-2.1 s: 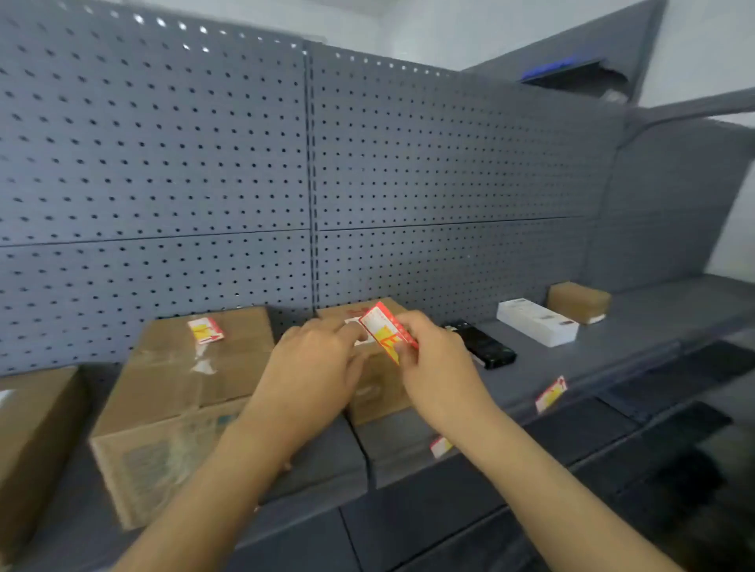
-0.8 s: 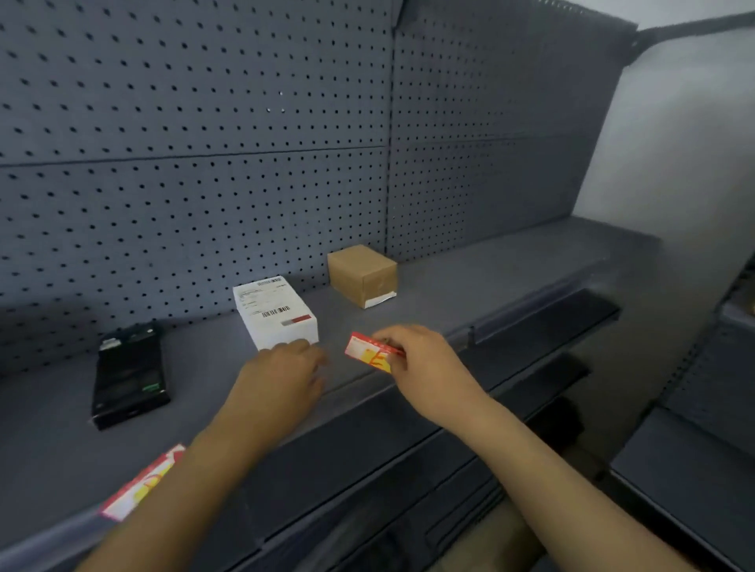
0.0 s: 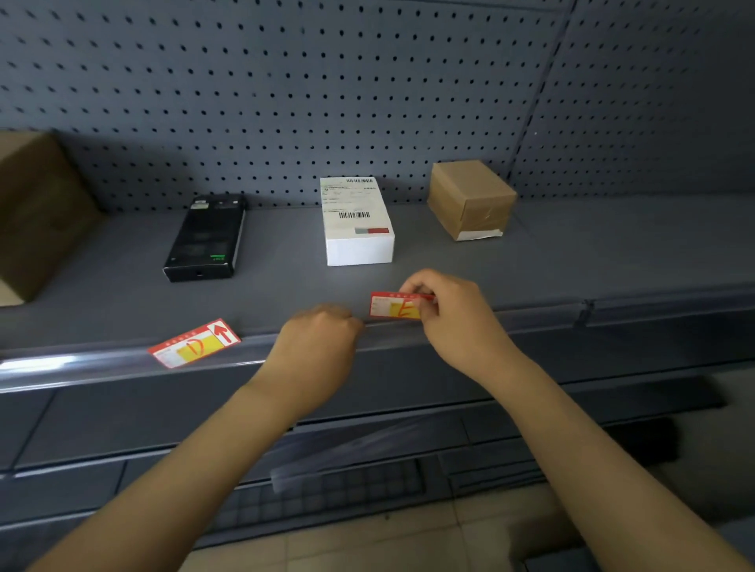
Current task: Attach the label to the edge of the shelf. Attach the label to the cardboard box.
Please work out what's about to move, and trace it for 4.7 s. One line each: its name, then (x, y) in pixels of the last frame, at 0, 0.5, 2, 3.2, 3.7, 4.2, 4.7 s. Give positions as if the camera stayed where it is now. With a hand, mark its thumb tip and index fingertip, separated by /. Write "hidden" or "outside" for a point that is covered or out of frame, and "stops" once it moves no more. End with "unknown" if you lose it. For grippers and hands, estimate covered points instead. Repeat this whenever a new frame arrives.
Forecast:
red and yellow label marked E: (399, 307) (389, 318) hidden hidden hidden hidden (382, 326)
left hand: (337, 344)/(348, 343) (342, 337)/(368, 319) outside outside outside outside outside
right hand: (420, 297)/(404, 296) (412, 305)/(396, 302) outside outside outside outside outside

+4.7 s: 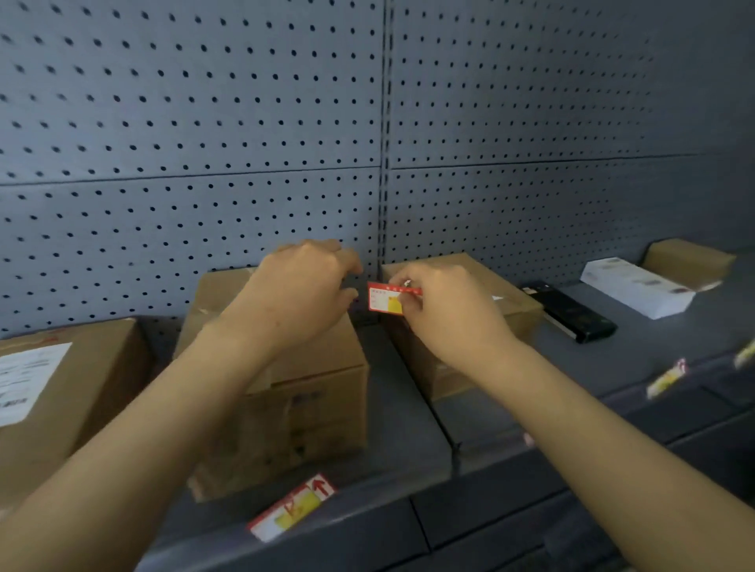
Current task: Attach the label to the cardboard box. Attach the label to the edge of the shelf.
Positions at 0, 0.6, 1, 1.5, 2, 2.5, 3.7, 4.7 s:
red and yellow label marked F: (393, 300) outside outside outside outside outside outside outside
left hand: (355, 278)/(361, 258) outside outside outside outside outside outside outside
right hand: (406, 292)/(391, 283) outside outside outside outside outside outside outside

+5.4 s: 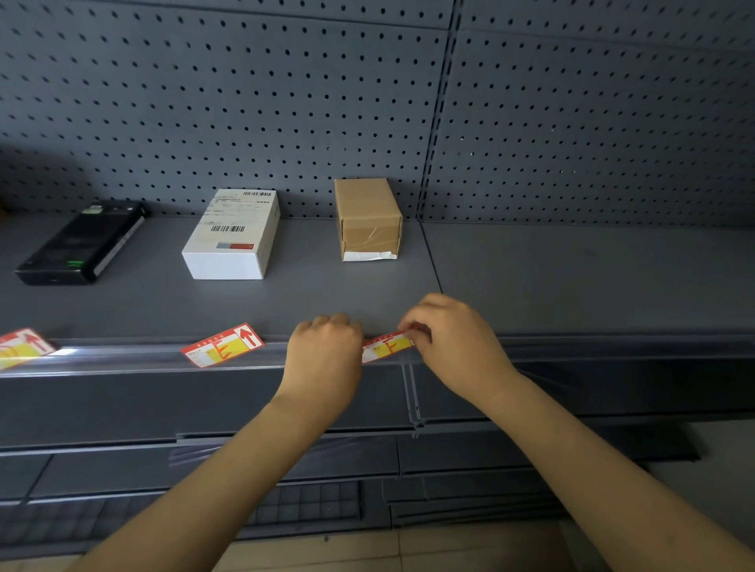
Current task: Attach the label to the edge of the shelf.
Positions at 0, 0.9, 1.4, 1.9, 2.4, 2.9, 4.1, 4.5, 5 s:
red and yellow label marked E: (222, 346) (222, 346) (222, 346) (222, 346) (258, 347) (261, 355) (230, 358) (206, 359) (219, 360)
red and yellow label marked F: (387, 346) (375, 354) (373, 355) (365, 356) stops
left hand: (346, 359)/(349, 356) (338, 346)/(348, 332) (339, 347)/(345, 331) (276, 405)/(297, 388) (167, 380)/(182, 366) (152, 396)/(160, 378) (146, 360)/(166, 340) (124, 361)/(129, 340) outside
right hand: (409, 327)/(400, 327) (411, 344)/(396, 346) (421, 344)/(398, 340) (380, 354)/(363, 347) (245, 346)/(235, 339) (237, 349)/(232, 348) (246, 373)/(228, 366) (193, 347)/(188, 345) (45, 365)/(34, 351)

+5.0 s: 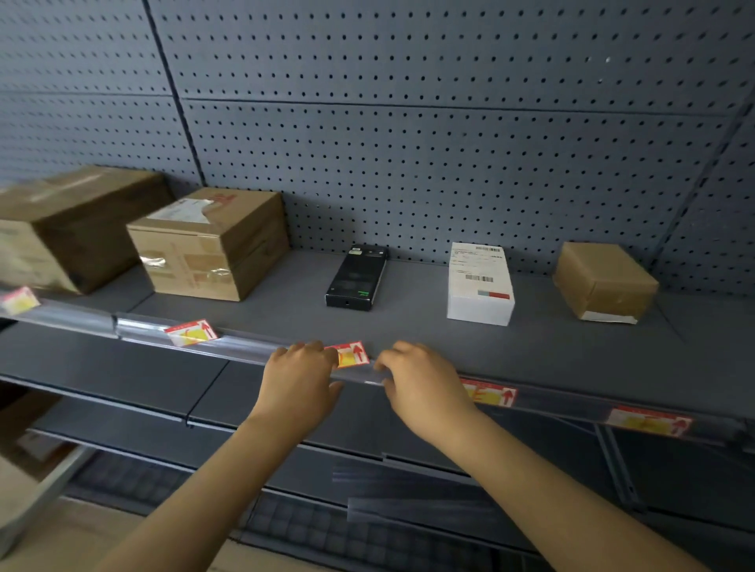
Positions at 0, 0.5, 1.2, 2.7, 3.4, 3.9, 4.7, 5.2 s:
red and yellow label marked D: (347, 355) (336, 361) (331, 367) stops
red and yellow label marked C: (191, 333) (191, 333) (191, 333) (205, 335) (179, 339) (178, 341) (170, 339) (185, 341)
left hand: (345, 375)/(338, 354) (297, 353)/(306, 345) (301, 351)/(299, 342) (167, 333)/(182, 325) (118, 324)/(134, 321) (114, 357)/(121, 343) (100, 351)/(112, 340) (29, 319)/(52, 312)
right hand: (389, 373)/(376, 360) (351, 345)/(349, 342) (348, 372)/(344, 369) (219, 348)/(215, 336) (177, 328)/(174, 333) (171, 328)/(169, 329) (155, 325)/(153, 320) (71, 315)/(69, 309)

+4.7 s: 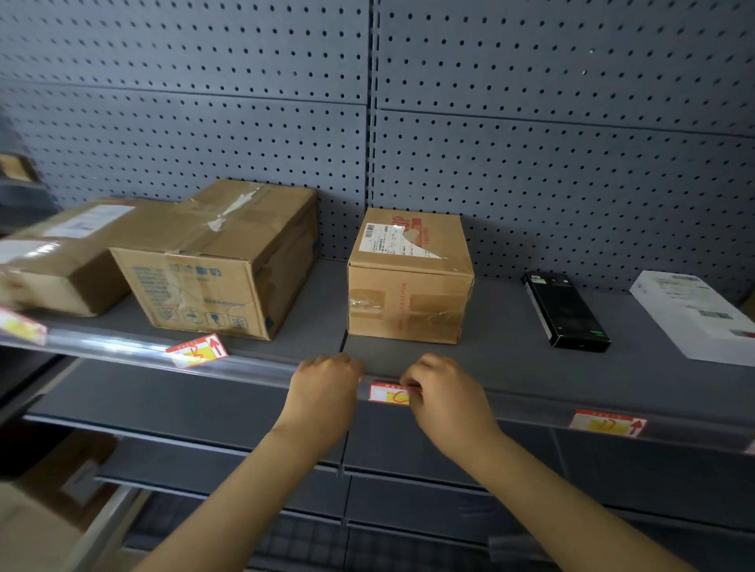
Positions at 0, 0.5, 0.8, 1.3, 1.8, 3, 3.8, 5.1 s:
red and yellow label marked C: (393, 394) (412, 395) (412, 395) (412, 395) (412, 395) (412, 395) hidden hidden
red and yellow label marked B: (196, 350) (196, 350) (205, 350) (186, 355) (187, 361) (161, 361) (132, 358) (132, 358)
red and yellow label marked A: (21, 327) (21, 327) (21, 327) (21, 327) (21, 327) (21, 327) (22, 328) (35, 341)
left hand: (334, 416)/(350, 402) (244, 381)/(263, 369) (159, 394)/(172, 378) (138, 354)/(157, 347) (135, 398)/(148, 378) (138, 361)/(152, 351) outside outside
right hand: (415, 385)/(401, 377) (309, 376)/(297, 368) (224, 356)/(218, 348) (202, 342)/(200, 344) (212, 364)/(204, 362) (201, 371)/(186, 365) (23, 330)/(18, 325) (28, 341)/(27, 326)

